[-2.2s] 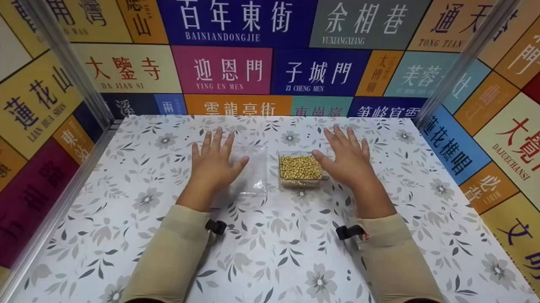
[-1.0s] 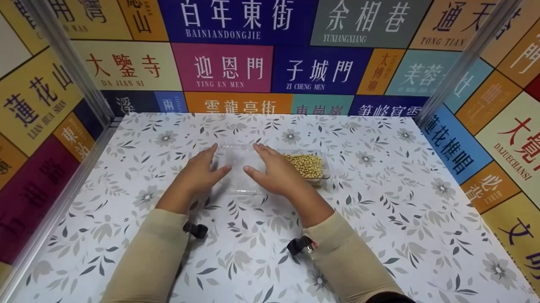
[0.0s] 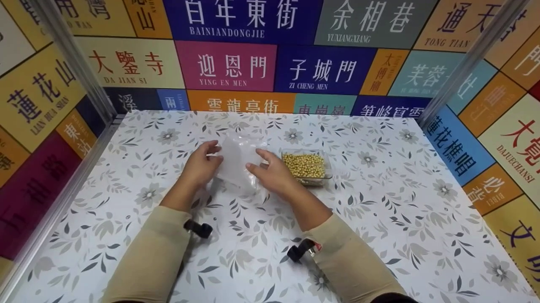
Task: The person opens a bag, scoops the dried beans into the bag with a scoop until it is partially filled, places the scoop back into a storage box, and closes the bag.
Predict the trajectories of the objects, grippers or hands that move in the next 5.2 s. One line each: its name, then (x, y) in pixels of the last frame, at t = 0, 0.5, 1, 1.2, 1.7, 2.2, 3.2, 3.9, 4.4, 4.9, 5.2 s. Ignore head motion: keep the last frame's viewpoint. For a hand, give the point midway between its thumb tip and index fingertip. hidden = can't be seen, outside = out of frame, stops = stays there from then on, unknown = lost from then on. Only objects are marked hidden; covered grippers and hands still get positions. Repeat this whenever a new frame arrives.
clear plastic zip bag: (239, 164) (243, 150) (264, 146) (274, 145) (279, 158) (282, 161) (287, 179) (285, 182) (288, 184) (290, 184) (293, 185)
left hand: (226, 144) (226, 135) (245, 130) (256, 127) (266, 132) (267, 132) (289, 142) (291, 141) (293, 146) (297, 151) (301, 152)
right hand: (258, 153) (275, 139) (296, 133) (307, 133) (313, 138) (312, 140) (308, 143) (298, 148) stops

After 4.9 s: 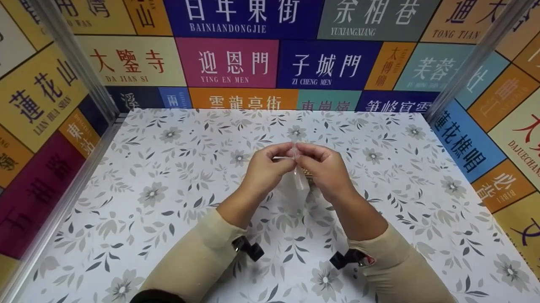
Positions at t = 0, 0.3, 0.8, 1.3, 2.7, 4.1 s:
left hand: (300, 149) (304, 149) (303, 151) (303, 150) (278, 145) (302, 154)
right hand: (301, 147) (299, 147) (304, 146) (303, 147) (322, 143) (321, 140)

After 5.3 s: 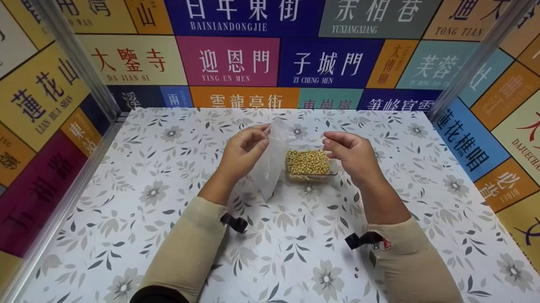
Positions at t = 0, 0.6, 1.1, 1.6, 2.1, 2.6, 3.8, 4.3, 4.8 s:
clear plastic zip bag: (271, 160) (264, 160) (265, 160) (265, 161) (266, 160) (266, 160) (268, 158) (266, 156) (261, 155)
translucent plastic scoop: hidden hidden (315, 167) (315, 166) (315, 164) (316, 162) (319, 156) (320, 140) (299, 122)
left hand: (273, 137) (266, 134) (267, 135) (268, 136) (268, 136) (268, 136) (268, 136) (265, 134) (260, 132)
right hand: (329, 134) (335, 145) (335, 160) (336, 161) (337, 158) (341, 156) (345, 151) (344, 138) (325, 118)

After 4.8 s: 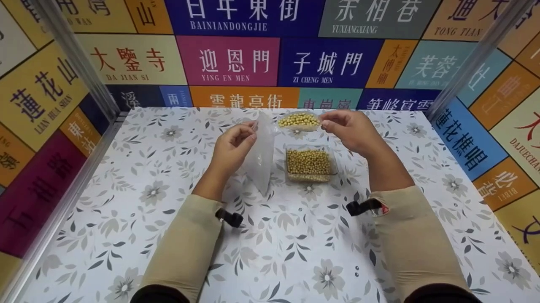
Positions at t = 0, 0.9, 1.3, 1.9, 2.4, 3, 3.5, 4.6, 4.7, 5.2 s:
translucent plastic scoop: (300, 122) (282, 115) (283, 114) (289, 113) (321, 126) (331, 142) (330, 148) (320, 154) (320, 155) (316, 159)
right hand: (326, 118) (310, 103) (310, 102) (317, 104) (346, 120) (356, 136) (353, 139) (339, 146) (338, 147) (332, 151)

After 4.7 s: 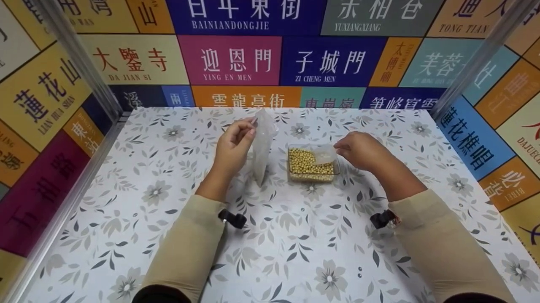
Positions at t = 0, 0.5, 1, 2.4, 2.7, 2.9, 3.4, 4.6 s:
translucent plastic scoop: (322, 155) (318, 158) (316, 158) (314, 156) (316, 156) (315, 155) (319, 150) (286, 114)
right hand: (340, 147) (335, 151) (333, 150) (338, 150) (341, 151) (343, 152) (347, 147) (314, 102)

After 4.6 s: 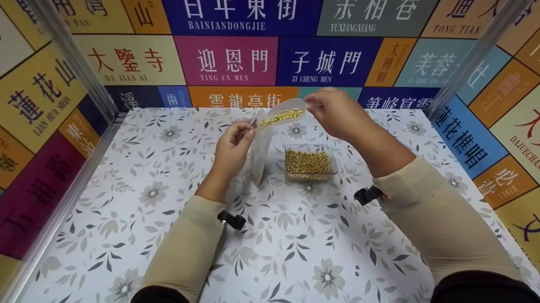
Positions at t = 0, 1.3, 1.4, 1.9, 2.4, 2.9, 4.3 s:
translucent plastic scoop: (283, 114) (321, 132) (323, 135) (325, 155) (324, 157) (321, 163) (311, 165)
right hand: (311, 102) (346, 126) (348, 130) (351, 148) (347, 149) (341, 156) (331, 159)

